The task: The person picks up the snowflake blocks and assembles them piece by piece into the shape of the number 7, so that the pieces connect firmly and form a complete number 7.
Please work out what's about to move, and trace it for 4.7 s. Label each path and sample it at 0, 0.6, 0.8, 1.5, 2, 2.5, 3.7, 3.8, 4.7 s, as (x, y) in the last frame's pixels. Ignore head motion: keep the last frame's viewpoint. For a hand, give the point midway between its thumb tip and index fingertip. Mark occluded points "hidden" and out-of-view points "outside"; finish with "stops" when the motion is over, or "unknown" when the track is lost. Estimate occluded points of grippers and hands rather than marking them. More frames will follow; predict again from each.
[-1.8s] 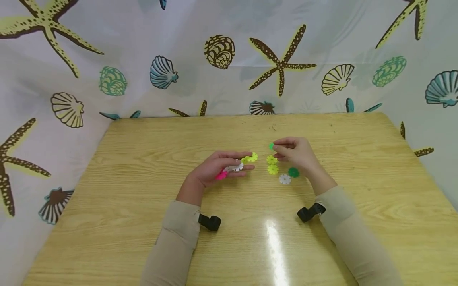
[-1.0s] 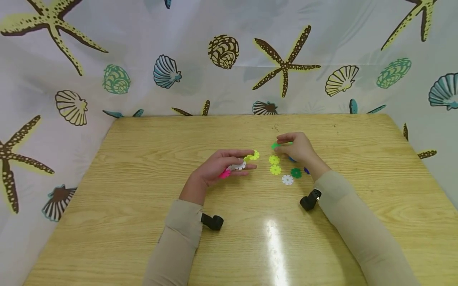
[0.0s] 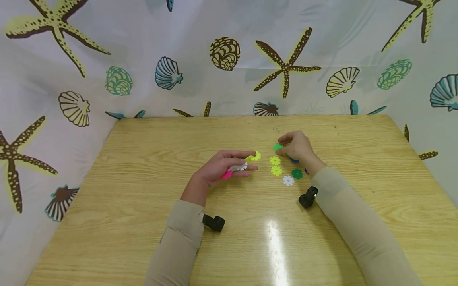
light green snowflake block: (278, 147) (277, 148) (277, 149) (272, 152) (270, 155) (265, 158) stops
right hand: (261, 146) (260, 147) (261, 146) (257, 149) (254, 152) (250, 154) stops

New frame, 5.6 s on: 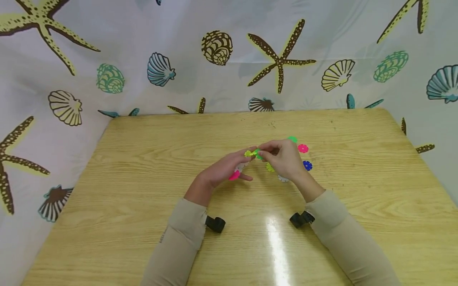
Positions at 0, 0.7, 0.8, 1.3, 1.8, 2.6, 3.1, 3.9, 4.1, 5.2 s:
chain of pink, white and yellow snowflake blocks: (240, 166) (244, 160) (249, 161) (252, 164) (250, 162) (249, 162) (247, 162) stops
left hand: (241, 151) (239, 143) (238, 142) (240, 142) (238, 143) (239, 146) stops
right hand: (244, 150) (244, 145) (245, 144) (245, 145) (250, 141) (262, 134) (268, 136) (273, 139) stops

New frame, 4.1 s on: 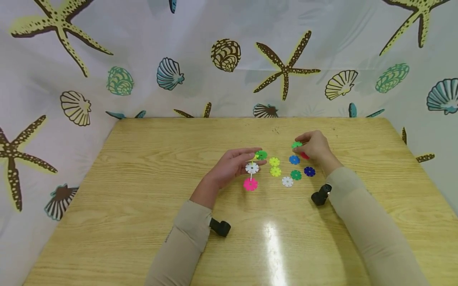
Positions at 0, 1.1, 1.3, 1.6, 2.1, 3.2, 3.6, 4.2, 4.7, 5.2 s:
light green snowflake block: (297, 145) (291, 147) (289, 147) (285, 146) (279, 147) (269, 153) (267, 152) (266, 152) (265, 153) (263, 154)
right hand: (277, 145) (274, 143) (272, 144) (268, 144) (263, 144) (255, 149) (255, 149) (254, 148) (254, 150) (251, 151)

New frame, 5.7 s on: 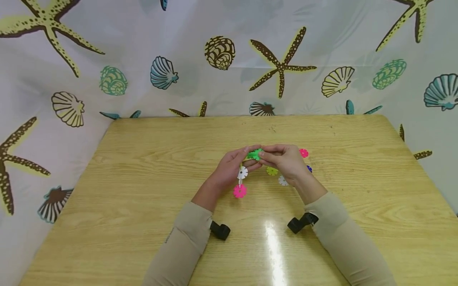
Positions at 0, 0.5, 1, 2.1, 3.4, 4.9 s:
chain of pink, white and yellow snowflake blocks: (242, 172) (239, 171) (235, 169) stops
right hand: (246, 150) (246, 149) (251, 149) (255, 157) (256, 152) (251, 153)

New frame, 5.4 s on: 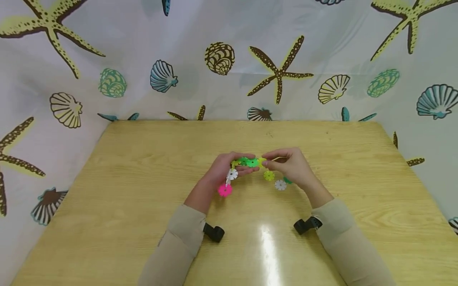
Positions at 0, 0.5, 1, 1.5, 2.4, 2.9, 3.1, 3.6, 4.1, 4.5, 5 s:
yellow snowflake block: (269, 176) (269, 176) (269, 176) (269, 176) (269, 176) (271, 175) (272, 174) (272, 171) (270, 165) (271, 162) (269, 158)
right hand: (249, 158) (248, 158) (249, 157) (252, 158) (251, 171) (253, 172) (253, 172) (254, 167) (255, 161) (255, 159) (255, 156)

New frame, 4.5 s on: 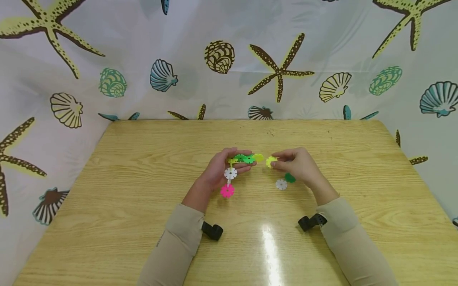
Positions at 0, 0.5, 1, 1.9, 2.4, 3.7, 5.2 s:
chain of pink, white and yellow snowflake blocks: (230, 173) (230, 173) (231, 174) (233, 174) (236, 175) (238, 195) (235, 190)
light green snowflake block: (240, 158) (240, 158) (240, 159) (243, 160) hidden (241, 174) (240, 165)
light green snowflake block: (248, 159) (249, 158) (250, 160) (251, 160) (253, 159) (250, 171) (246, 165)
yellow snowflake block: (271, 161) (270, 158) (268, 159) (268, 160) (269, 159) (265, 166) (261, 157)
left hand: (231, 150) (231, 150) (233, 151) (237, 153) (239, 152) (242, 160) (239, 159)
right hand: (256, 159) (255, 155) (254, 156) (254, 156) (256, 154) (250, 158) (275, 149)

